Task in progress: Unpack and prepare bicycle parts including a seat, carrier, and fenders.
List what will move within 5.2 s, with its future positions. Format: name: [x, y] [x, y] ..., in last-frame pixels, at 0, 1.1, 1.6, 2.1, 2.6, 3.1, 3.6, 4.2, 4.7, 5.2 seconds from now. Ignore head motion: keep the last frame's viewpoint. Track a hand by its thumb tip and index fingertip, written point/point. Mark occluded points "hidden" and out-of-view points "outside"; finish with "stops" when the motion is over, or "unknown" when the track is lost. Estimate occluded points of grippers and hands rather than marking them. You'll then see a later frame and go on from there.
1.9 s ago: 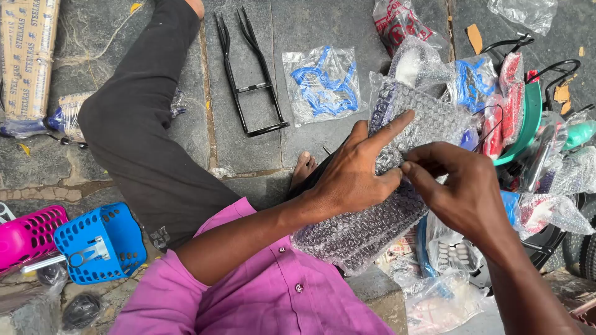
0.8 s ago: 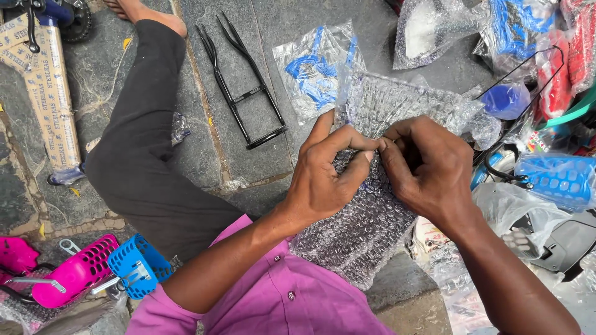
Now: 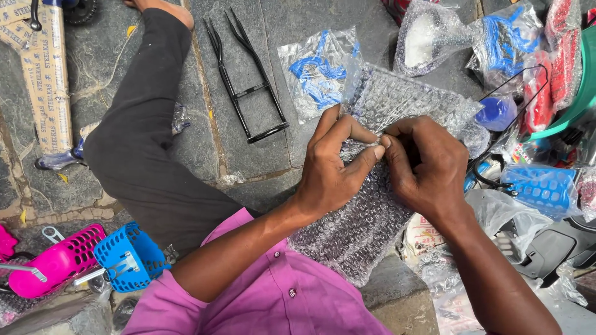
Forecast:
bubble-wrapped seat pad: [382, 172] [384, 178] [381, 173] [370, 179] [368, 182] [362, 179] [323, 150] [169, 203] [160, 212] [147, 223]
pink-handled pliers: hidden hidden hidden hidden hidden hidden [405, 197] [411, 207] [257, 222] [245, 213]
left hand: [378, 149]/[371, 140] [364, 198]/[399, 139] [371, 190]/[387, 128] [360, 178]/[356, 110] [348, 161]/[366, 115] [362, 164]/[374, 119] [298, 130]/[296, 99] [194, 203]/[193, 181] [200, 205]/[199, 174] [202, 215]/[201, 183]
right hand: [386, 137]/[394, 135] [381, 179]/[393, 178] [379, 184]/[387, 175] [414, 163]/[429, 148] [427, 159]/[437, 149] [387, 153]/[393, 153] [467, 119]/[462, 124] [408, 208]/[408, 205] [277, 251]/[266, 236] [268, 240]/[258, 212]

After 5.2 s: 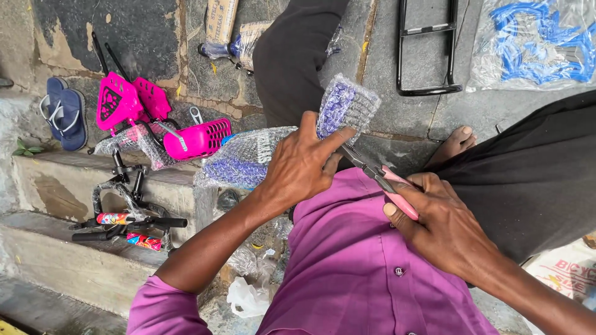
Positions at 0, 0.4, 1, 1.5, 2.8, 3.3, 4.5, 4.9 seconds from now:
bubble-wrapped seat pad: [289, 144] [288, 147] [285, 120] [272, 113] [284, 124] [290, 130] [285, 140] [295, 138]
pink-handled pliers: [382, 180] [381, 184] [389, 159] [414, 112] [396, 131] stops
left hand: [334, 159]/[350, 129] [332, 157]/[354, 132] [304, 136]/[316, 107] [239, 101]/[237, 59] [285, 104]/[280, 77] [298, 106]/[292, 100] [292, 111]/[292, 98] [294, 110]/[305, 108]
right hand: [389, 216]/[388, 183] [385, 226]/[393, 230] [404, 188]/[409, 164] [408, 122]/[421, 116] [316, 93]/[314, 79] [319, 75]/[320, 66] [318, 97]/[306, 85] [322, 74]/[328, 61]

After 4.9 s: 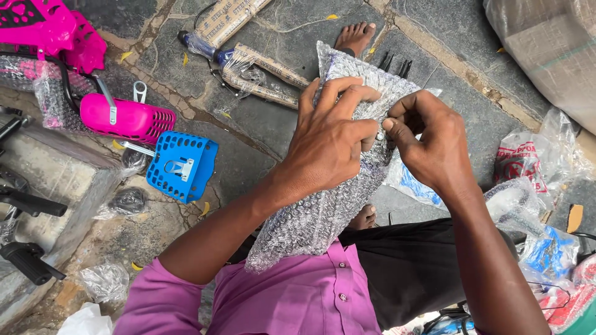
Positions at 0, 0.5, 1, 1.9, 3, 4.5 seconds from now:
bubble-wrapped seat pad: [337, 158] [339, 157] [351, 145] [349, 144] [358, 143] [358, 146]
left hand: [358, 137]/[369, 140] [333, 125]/[352, 93] [303, 221]/[295, 161] [306, 203]/[321, 185] [307, 197]/[318, 183] [301, 212]/[324, 176]
right hand: [387, 122]/[398, 117] [374, 135]/[389, 132] [388, 125]/[395, 122] [401, 146]/[401, 139] [327, 196]/[333, 192] [313, 203]/[325, 194]

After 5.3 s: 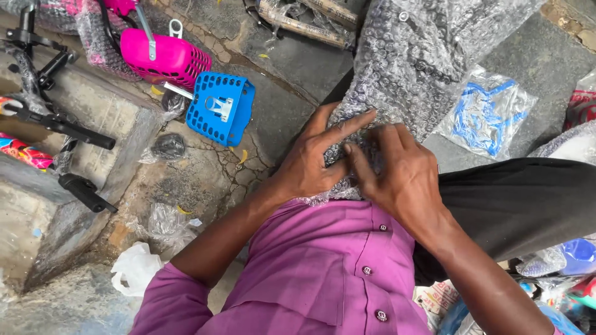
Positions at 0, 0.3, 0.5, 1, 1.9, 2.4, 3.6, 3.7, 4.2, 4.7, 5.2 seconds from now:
bubble-wrapped seat pad: [405, 84] [403, 82] [401, 83] [395, 86] [408, 89] [401, 92] [397, 89] [396, 89] [390, 86] [399, 84] [399, 85]
left hand: [346, 160]/[368, 113] [346, 160]/[370, 113] [346, 160]/[367, 114] [344, 151]/[353, 132] [386, 213]/[390, 191] [387, 161]/[403, 148] [381, 156]/[388, 145] [380, 157]/[389, 146] [384, 154]/[388, 147] [370, 160]/[397, 151] [366, 152]/[383, 141]
right hand: [355, 152]/[367, 138] [355, 150]/[369, 141] [360, 149]/[372, 145] [364, 146]/[371, 143] [408, 169]/[382, 185] [396, 165]/[405, 158] [390, 161]/[399, 159] [390, 163]/[401, 151] [392, 158]/[406, 157] [401, 156]/[412, 163] [384, 157]/[398, 165]

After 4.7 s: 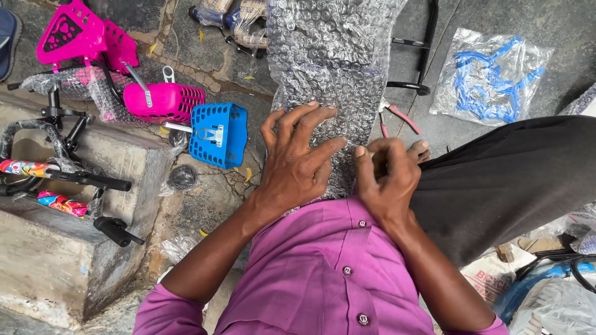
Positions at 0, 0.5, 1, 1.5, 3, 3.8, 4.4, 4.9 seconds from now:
bubble-wrapped seat pad: [331, 79] [331, 80] [332, 96] [332, 92] [318, 95] [323, 84] [297, 16] [340, 46]
black metal carrier frame: [416, 45] [416, 45] [416, 45] [416, 45] [416, 45] [416, 45] [426, 79] [432, 112]
left hand: [325, 156]/[345, 143] [315, 150]/[323, 136] [311, 2]/[306, 13] outside/[300, 28] outside/[322, 29] [285, 2]/[305, 7] outside outside
right hand: [357, 146]/[369, 150] [341, 150]/[357, 155] [396, 162]/[389, 165] [359, 58]/[370, 65] [309, 35]/[333, 33] [467, 12]/[456, 55] [453, 55]/[464, 60] [471, 58]/[479, 57]

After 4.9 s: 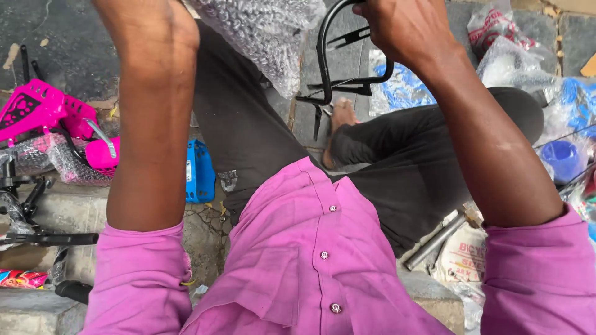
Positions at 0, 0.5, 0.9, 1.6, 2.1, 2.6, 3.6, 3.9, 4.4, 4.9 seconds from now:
bubble-wrapped seat pad: [261, 33] [294, 13] [277, 47] [271, 38] [290, 50] [319, 22] [326, 10] [329, 14] [322, 4] [329, 5]
black metal carrier frame: [346, 56] [348, 62] [341, 81] [333, 77] [348, 38] [351, 41] [350, 21] [354, 21] outside outside
left hand: outside [151, 52]/[159, 46] [172, 22]/[180, 19] [229, 11]/[229, 7] [276, 62]/[271, 57] [308, 30]/[303, 26] [313, 27]/[308, 32] [311, 25]/[314, 30] [338, 19]/[335, 18] [344, 21]/[344, 25]
right hand: [363, 11]/[369, 9] [376, 32]/[367, 25] [390, 47]/[376, 40] [319, 55]/[312, 38] [348, 43]/[348, 13] [365, 20]/[380, 31] [378, 10]/[382, 30] [380, 6]/[384, 28] [431, 17]/[414, 33] [385, 40]/[375, 51]

